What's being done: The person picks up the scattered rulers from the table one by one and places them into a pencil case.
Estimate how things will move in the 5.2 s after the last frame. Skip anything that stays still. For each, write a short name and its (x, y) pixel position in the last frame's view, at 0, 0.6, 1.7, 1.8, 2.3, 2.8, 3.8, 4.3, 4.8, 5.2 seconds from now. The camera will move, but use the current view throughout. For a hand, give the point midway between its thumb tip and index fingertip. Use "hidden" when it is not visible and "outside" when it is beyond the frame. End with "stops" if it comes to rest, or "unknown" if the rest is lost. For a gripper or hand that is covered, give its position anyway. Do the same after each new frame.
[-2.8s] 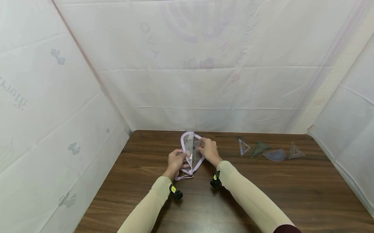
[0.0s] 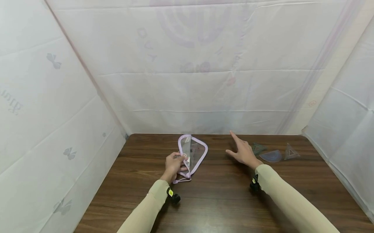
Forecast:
right hand: (224, 142) (236, 142) (235, 146) (235, 147) (234, 147) (235, 149) (237, 149) (236, 149) (238, 147) (239, 144)

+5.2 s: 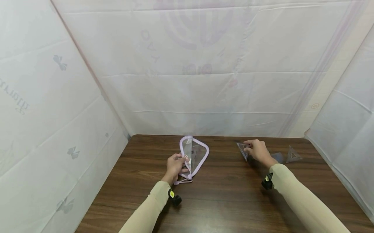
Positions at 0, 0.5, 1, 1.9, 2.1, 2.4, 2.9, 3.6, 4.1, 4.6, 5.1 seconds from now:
clear bluish triangle ruler: (243, 150) (244, 148) (244, 146) (243, 143) (243, 143) (243, 143) (243, 142) (242, 142) (242, 140) (242, 139) (238, 138)
right hand: (240, 146) (240, 145) (241, 143) (241, 140) (241, 140) (241, 139) (243, 139) (242, 139) (242, 138) (242, 137) (238, 136)

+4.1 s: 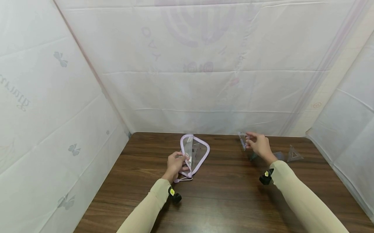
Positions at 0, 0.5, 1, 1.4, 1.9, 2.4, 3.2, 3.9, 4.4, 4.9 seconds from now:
clear bluish triangle ruler: (243, 139) (242, 138) (239, 137) (234, 137) (226, 139) (218, 140) (207, 143) (201, 146) (198, 147) (196, 149)
right hand: (243, 137) (243, 136) (239, 135) (234, 135) (225, 137) (216, 139) (206, 142) (199, 143) (196, 144) (194, 146)

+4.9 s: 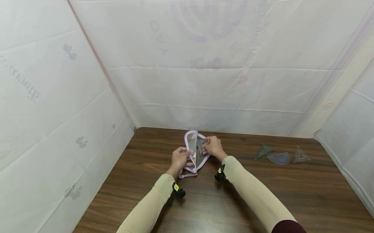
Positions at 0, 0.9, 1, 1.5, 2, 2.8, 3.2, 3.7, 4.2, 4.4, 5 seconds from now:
right hand: (198, 144) (197, 145) (197, 145) (197, 144) (198, 144) (201, 143) (204, 142) (211, 140) (226, 140) (233, 140) (250, 140)

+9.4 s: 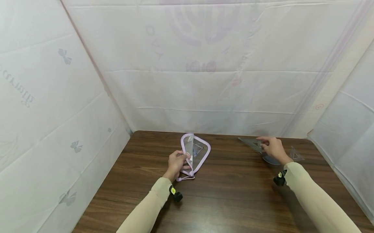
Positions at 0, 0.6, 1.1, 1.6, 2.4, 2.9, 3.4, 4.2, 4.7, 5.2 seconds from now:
green triangle ruler: (254, 144) (252, 142) (249, 142) (246, 142) (242, 141) (237, 141) (230, 141) (219, 141) (211, 143) (205, 144)
right hand: (256, 142) (254, 141) (251, 140) (249, 140) (244, 139) (239, 139) (231, 139) (219, 140) (211, 142) (205, 142)

